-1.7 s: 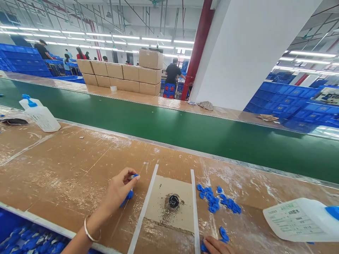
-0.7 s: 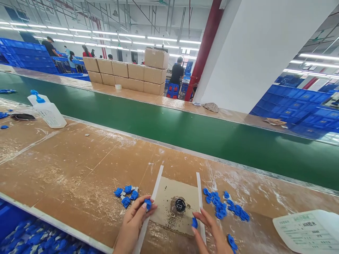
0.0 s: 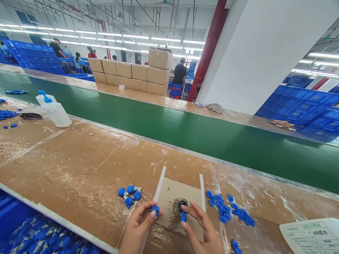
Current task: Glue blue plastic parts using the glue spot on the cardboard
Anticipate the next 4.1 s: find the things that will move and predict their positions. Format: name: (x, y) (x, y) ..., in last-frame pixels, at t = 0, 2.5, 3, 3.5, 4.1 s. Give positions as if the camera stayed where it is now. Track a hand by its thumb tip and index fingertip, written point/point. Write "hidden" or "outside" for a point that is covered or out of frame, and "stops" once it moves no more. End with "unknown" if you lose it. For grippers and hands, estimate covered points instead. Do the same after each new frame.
blue plastic cap: hidden hidden hidden (197, 225) (181, 205)
left hand: (157, 212)/(156, 205) (139, 200)/(147, 198) (144, 204)/(155, 201) (155, 214)/(158, 201) (155, 215)/(158, 206)

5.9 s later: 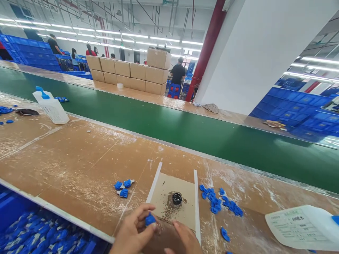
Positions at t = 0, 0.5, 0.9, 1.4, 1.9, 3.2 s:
white glue bottle with blue nozzle: (303, 228) (303, 228) (261, 213) (217, 197) (222, 192) (220, 195)

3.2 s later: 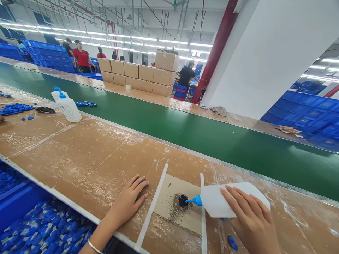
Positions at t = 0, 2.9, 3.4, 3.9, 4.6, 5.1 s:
white glue bottle with blue nozzle: (230, 200) (309, 230) stops
blue and white plastic part: hidden (155, 225) (154, 226) (158, 228) (158, 231) (179, 241)
blue plastic cap: hidden hidden hidden (196, 214) (187, 207) (201, 230)
left hand: (144, 194)/(150, 183) (148, 229)/(156, 221) (156, 229)/(153, 219) (159, 232)/(161, 224) (160, 235)/(160, 221) (177, 242)/(175, 216)

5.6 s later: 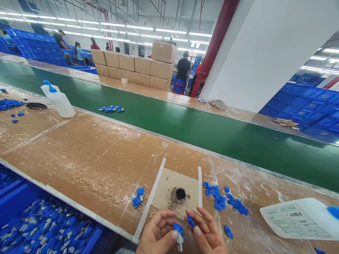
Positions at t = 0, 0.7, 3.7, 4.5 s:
blue and white plastic part: (179, 233) (172, 225) hidden hidden
blue plastic cap: (191, 222) (181, 198) hidden hidden
blue and white plastic part: (140, 193) (140, 193) (154, 207) (165, 212)
blue plastic cap: hidden hidden (210, 229) (180, 199)
left hand: (176, 231)/(174, 216) (171, 221)/(169, 216) (154, 213)/(156, 202) (167, 215)/(165, 203)
right hand: (197, 220)/(199, 206) (183, 203)/(185, 191) (207, 230)/(203, 218) (181, 205)/(182, 193)

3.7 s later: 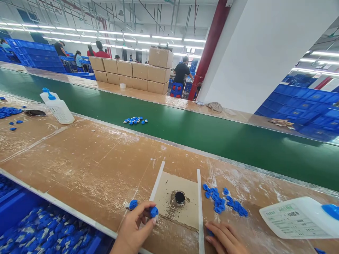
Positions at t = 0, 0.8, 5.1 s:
blue and white plastic part: (154, 212) (164, 216) hidden
blue plastic cap: (210, 233) (180, 203) hidden
bunch of blue and white plastic parts: (136, 121) (136, 121) (140, 165)
left hand: (154, 218)/(156, 207) (167, 220)/(165, 207) (148, 158)/(152, 158)
right hand: (207, 234)/(203, 222) (180, 209)/(181, 197) (217, 218)/(212, 210)

